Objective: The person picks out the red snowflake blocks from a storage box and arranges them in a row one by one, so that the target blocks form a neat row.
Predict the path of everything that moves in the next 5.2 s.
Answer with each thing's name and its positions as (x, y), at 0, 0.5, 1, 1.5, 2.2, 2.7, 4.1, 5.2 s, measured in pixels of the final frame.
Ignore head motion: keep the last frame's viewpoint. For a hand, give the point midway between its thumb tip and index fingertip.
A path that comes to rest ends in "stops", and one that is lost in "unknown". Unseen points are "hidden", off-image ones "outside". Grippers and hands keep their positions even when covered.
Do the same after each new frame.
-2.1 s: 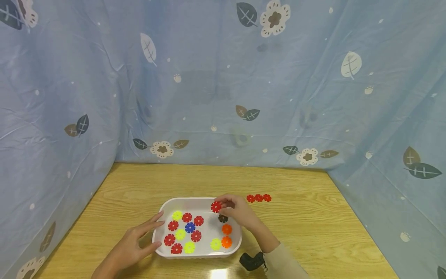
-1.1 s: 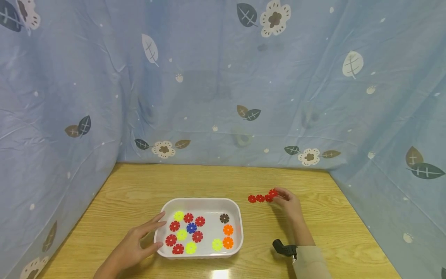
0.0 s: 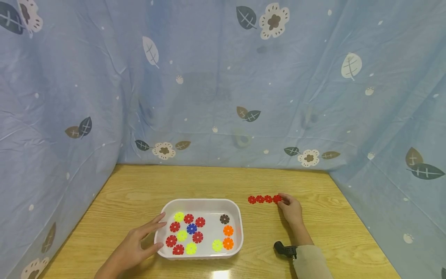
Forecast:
right hand: (281, 199) (281, 199) (283, 199) (268, 194) (232, 200) (210, 206) (198, 222) (199, 224)

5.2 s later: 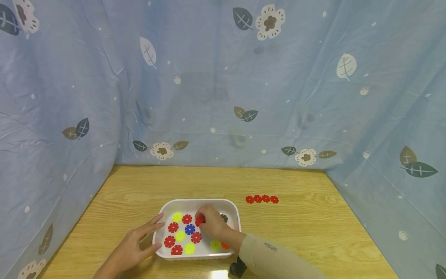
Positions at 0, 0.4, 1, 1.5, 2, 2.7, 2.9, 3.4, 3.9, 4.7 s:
red snowflake block: (199, 222) (200, 218) (199, 211) (213, 196) (236, 191) (266, 194) (274, 195) (283, 197) stops
right hand: (198, 225) (198, 221) (200, 212) (215, 197) (238, 191) (269, 195) (277, 195) (287, 197) stops

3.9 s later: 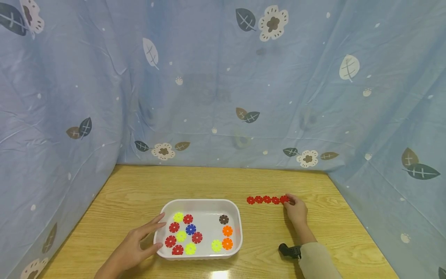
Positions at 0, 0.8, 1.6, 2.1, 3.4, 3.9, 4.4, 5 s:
right hand: (288, 199) (289, 201) (282, 197) (255, 198) (196, 226) (196, 236) stops

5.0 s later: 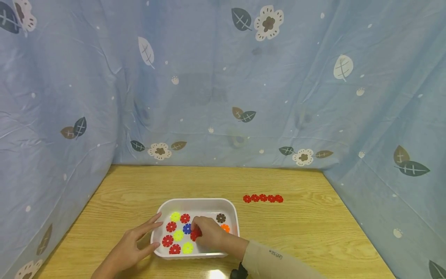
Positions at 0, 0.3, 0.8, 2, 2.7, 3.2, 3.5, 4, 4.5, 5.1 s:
red snowflake block: (195, 234) (196, 230) (196, 220) (244, 202) (248, 207) stops
right hand: (195, 238) (195, 233) (197, 222) (247, 202) (251, 208) (253, 207) (254, 207) (253, 206) (240, 202) (205, 209)

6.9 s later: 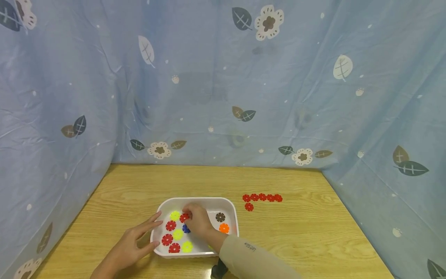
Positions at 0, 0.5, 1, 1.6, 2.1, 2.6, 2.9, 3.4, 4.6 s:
red snowflake block: (184, 218) (184, 219) (185, 218) (184, 214) (186, 209) (205, 200) (222, 196) (244, 198) (258, 206)
right hand: (184, 218) (181, 223) (183, 221) (183, 216) (187, 210) (206, 201) (224, 196) (247, 199) (261, 207)

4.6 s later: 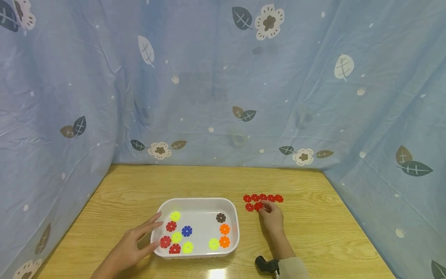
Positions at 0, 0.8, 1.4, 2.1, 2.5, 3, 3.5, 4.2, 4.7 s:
red snowflake block: (174, 249) (174, 249) (174, 249) (174, 249) (174, 249) (174, 249) (175, 249) (176, 248) (176, 237)
right hand: (262, 207) (262, 204) (238, 201) (189, 222) (175, 244) (176, 250) (175, 251) (174, 254) (176, 237)

